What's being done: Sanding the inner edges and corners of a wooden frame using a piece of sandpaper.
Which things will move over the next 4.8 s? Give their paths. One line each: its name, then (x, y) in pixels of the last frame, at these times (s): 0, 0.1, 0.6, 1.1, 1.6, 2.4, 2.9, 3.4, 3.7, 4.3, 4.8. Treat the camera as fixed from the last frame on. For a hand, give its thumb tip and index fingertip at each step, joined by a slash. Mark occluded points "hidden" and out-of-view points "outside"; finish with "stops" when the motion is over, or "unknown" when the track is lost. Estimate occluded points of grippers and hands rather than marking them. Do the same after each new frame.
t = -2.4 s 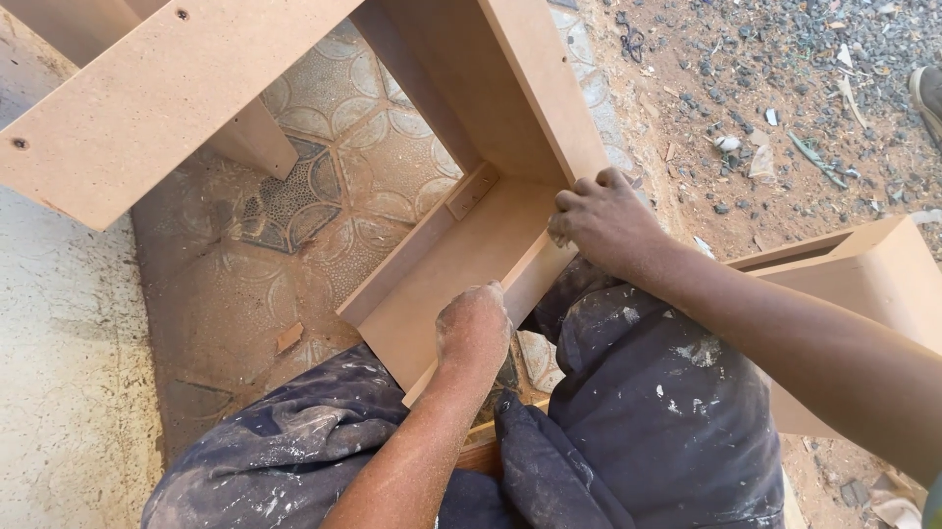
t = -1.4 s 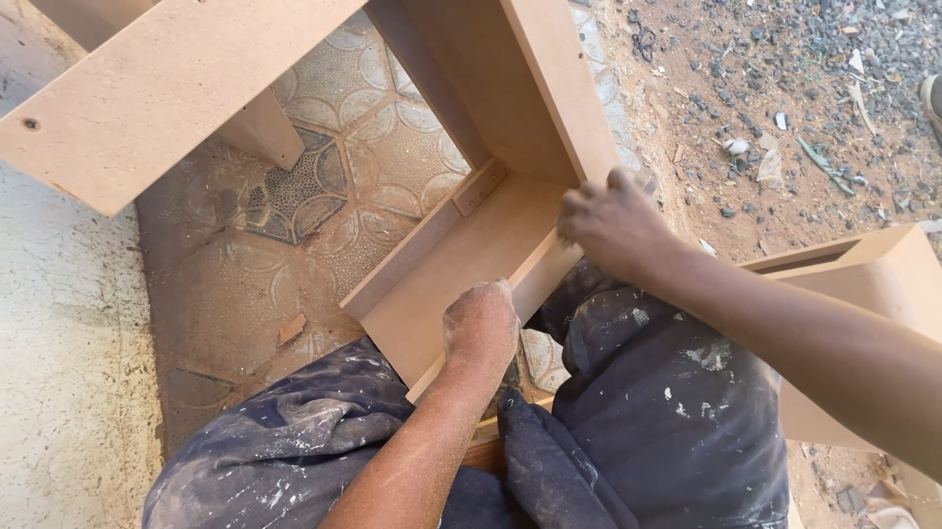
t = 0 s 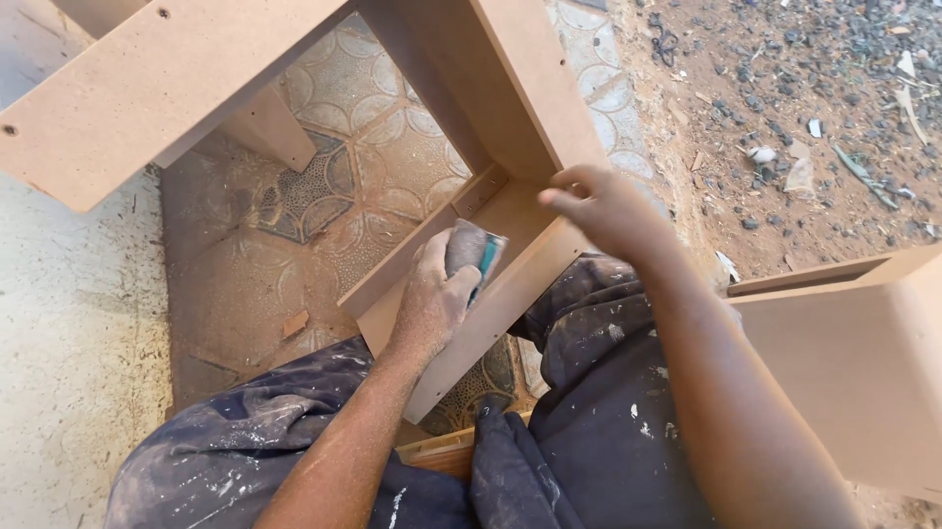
folded teal-backed sandpaper: (475, 253) (463, 252) (483, 273) (512, 242) (489, 265) (515, 243) (495, 260) (496, 265) (521, 242) (538, 222) (513, 246)
left hand: (476, 270)/(455, 232) (476, 270)/(447, 239) (484, 276)/(467, 259) (536, 222)/(517, 239) (522, 255)/(494, 263) (551, 228)/(525, 242) (530, 248)/(505, 259) (526, 252)/(502, 271) (548, 213)/(538, 229) (558, 194)/(544, 209) (528, 213)/(519, 252)
right hand: (541, 192)/(552, 181) (575, 182)/(577, 174) (559, 165)/(568, 179) (543, 169)/(546, 167) (588, 132)/(615, 116) (542, 162)/(590, 120) (543, 158)/(591, 120) (545, 158)/(593, 120) (539, 157)/(595, 104) (535, 165)/(582, 116) (535, 162)/(600, 105)

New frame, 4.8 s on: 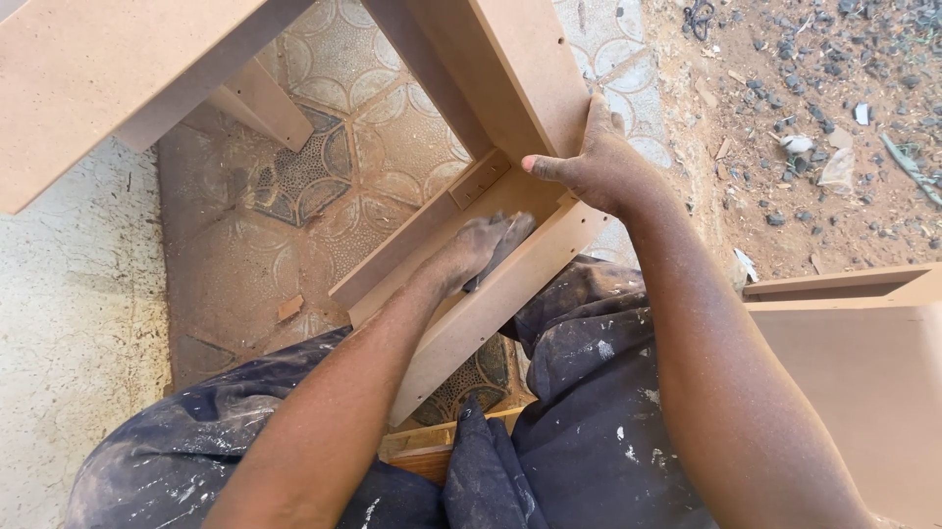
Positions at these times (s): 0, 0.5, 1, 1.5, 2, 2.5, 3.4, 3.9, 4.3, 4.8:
U-shaped wooden frame: (492, 76) (494, 75) (490, 77) (489, 71) (483, 67) (463, 75) (453, 93) (437, 125) (437, 125) (448, 120)
folded teal-backed sandpaper: (502, 247) (489, 257) (509, 237) (548, 194) (526, 201) (375, 294) (431, 286) (426, 287) (506, 263) (565, 235)
left hand: (519, 212)/(508, 254) (516, 225)/(478, 218) (544, 247)/(496, 221) (574, 211)/(520, 178) (565, 216)/(512, 194) (411, 262)/(366, 251) (434, 253)/(416, 248) (411, 234)/(430, 249) (481, 264)/(477, 296) (488, 316)/(483, 320)
right hand: (523, 161)/(604, 94) (521, 162)/(606, 93) (527, 165)/(593, 100) (512, 173)/(590, 98) (524, 170)/(586, 104) (540, 240)/(534, 190) (450, 294)/(503, 241) (405, 290)/(417, 249) (503, 255)/(512, 235) (528, 242)/(576, 219)

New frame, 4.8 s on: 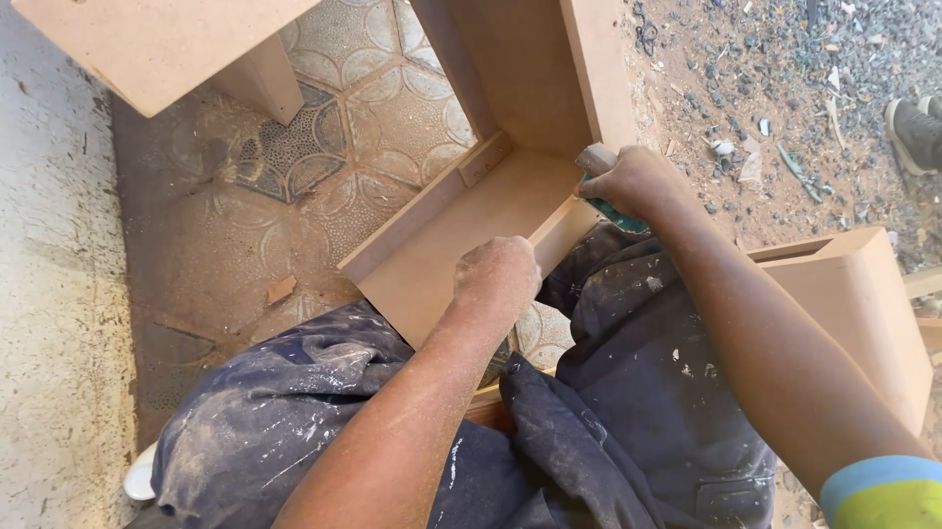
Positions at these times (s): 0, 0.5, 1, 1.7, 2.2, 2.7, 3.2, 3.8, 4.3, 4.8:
U-shaped wooden frame: (530, 73) (526, 71) (522, 66) (529, 84) (538, 71) (543, 64) (538, 55) (540, 49) (547, 43) (552, 50)
folded teal-backed sandpaper: (606, 191) (583, 198) (605, 192) (564, 186) (520, 228) (513, 237) (549, 208) (642, 161) (626, 167) (616, 179)
left hand: (533, 268)/(521, 275) (506, 277)/(509, 288) (503, 276)/(503, 285) (485, 282)/(490, 280) (481, 250)/(483, 256) (479, 275)/(472, 277) (489, 303)/(480, 294) (530, 262)/(561, 211) (596, 189)/(582, 179) (505, 285)/(511, 245)
right hand: (577, 196)/(611, 179) (562, 215)/(591, 198) (577, 193)/(616, 180) (563, 198)/(565, 160) (514, 230)/(510, 224) (515, 250)/(505, 240) (543, 216)/(536, 194) (620, 148)/(626, 153) (605, 158)/(609, 159) (598, 175)/(611, 152)

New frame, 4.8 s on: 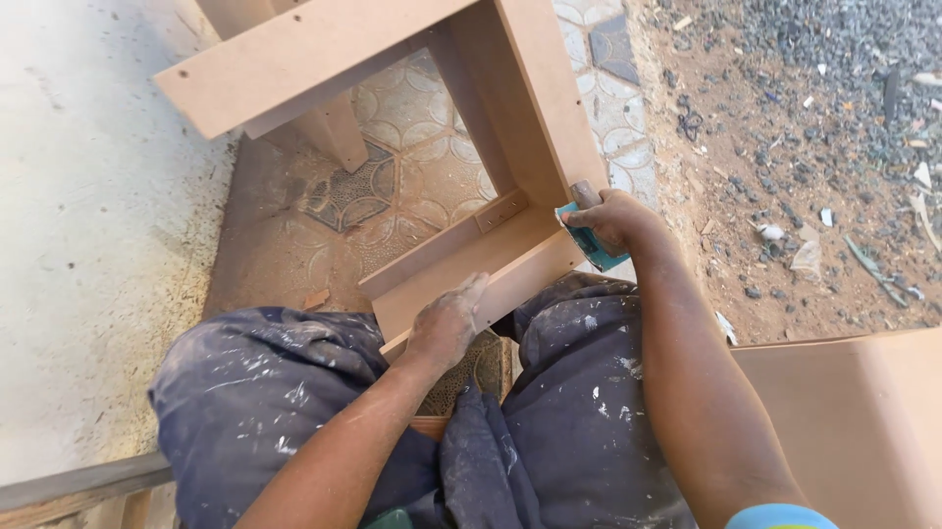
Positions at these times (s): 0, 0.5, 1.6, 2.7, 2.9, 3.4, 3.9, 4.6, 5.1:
U-shaped wooden frame: (515, 118) (508, 114) (506, 119) (504, 127) (503, 127) (507, 128) (506, 129) (503, 129) (495, 128)
folded teal-backed sandpaper: (589, 231) (581, 241) (525, 237) (483, 270) (511, 252) (488, 264) (468, 275) (522, 262) (537, 236)
left hand: (470, 308)/(483, 275) (450, 330)/(452, 311) (473, 324)/(470, 318) (455, 317)/(457, 329) (452, 320)/(456, 331) (458, 321)/(456, 331) (454, 321)/(453, 327) (458, 324)/(457, 336) (466, 325)/(467, 334)
right hand: (567, 223)/(590, 208) (556, 242)/(593, 214) (518, 241)/(522, 204) (484, 270)/(485, 266) (514, 252)/(508, 240) (493, 268)/(488, 261) (469, 288)/(461, 275) (507, 265)/(506, 248) (516, 240)/(551, 231)

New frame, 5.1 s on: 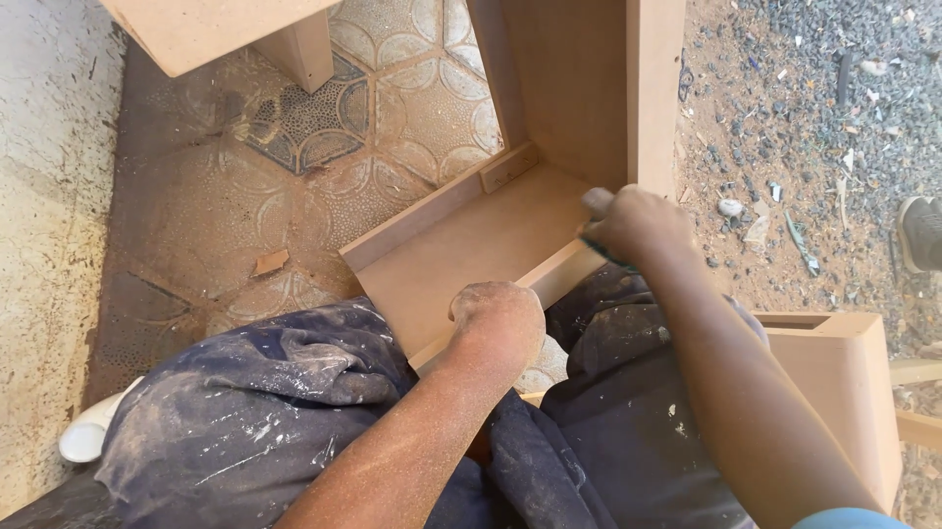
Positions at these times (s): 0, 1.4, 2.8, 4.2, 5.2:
folded teal-backed sandpaper: (598, 225) (595, 228) (634, 194) (636, 194) (641, 201)
left hand: (514, 330)/(508, 337) (518, 333)/(509, 333) (521, 305)/(519, 273) stops
right hand: (579, 231)/(609, 218) (613, 259)/(603, 223) (634, 212)/(633, 180) (637, 214)/(638, 188) (644, 210)/(657, 188)

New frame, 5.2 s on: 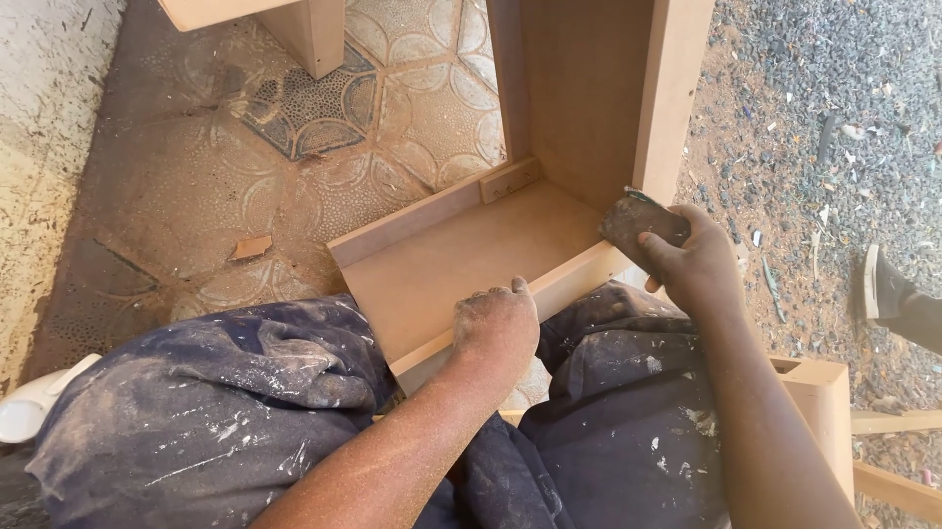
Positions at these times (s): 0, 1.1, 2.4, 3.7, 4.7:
U-shaped wooden frame: (589, 91) (593, 90) (610, 91) (621, 99) (626, 99)
folded teal-backed sandpaper: (642, 229) (635, 238) (551, 280) (609, 242) (578, 268)
left hand: (510, 319)/(512, 287) (508, 323)/(498, 325) (563, 242)/(534, 277) (593, 249)/(610, 243) (569, 280)/(581, 259)
right hand: (645, 239)/(659, 218) (635, 251)/(660, 248) (546, 316)/(553, 287) (656, 215)/(669, 170) (654, 206)/(670, 172)

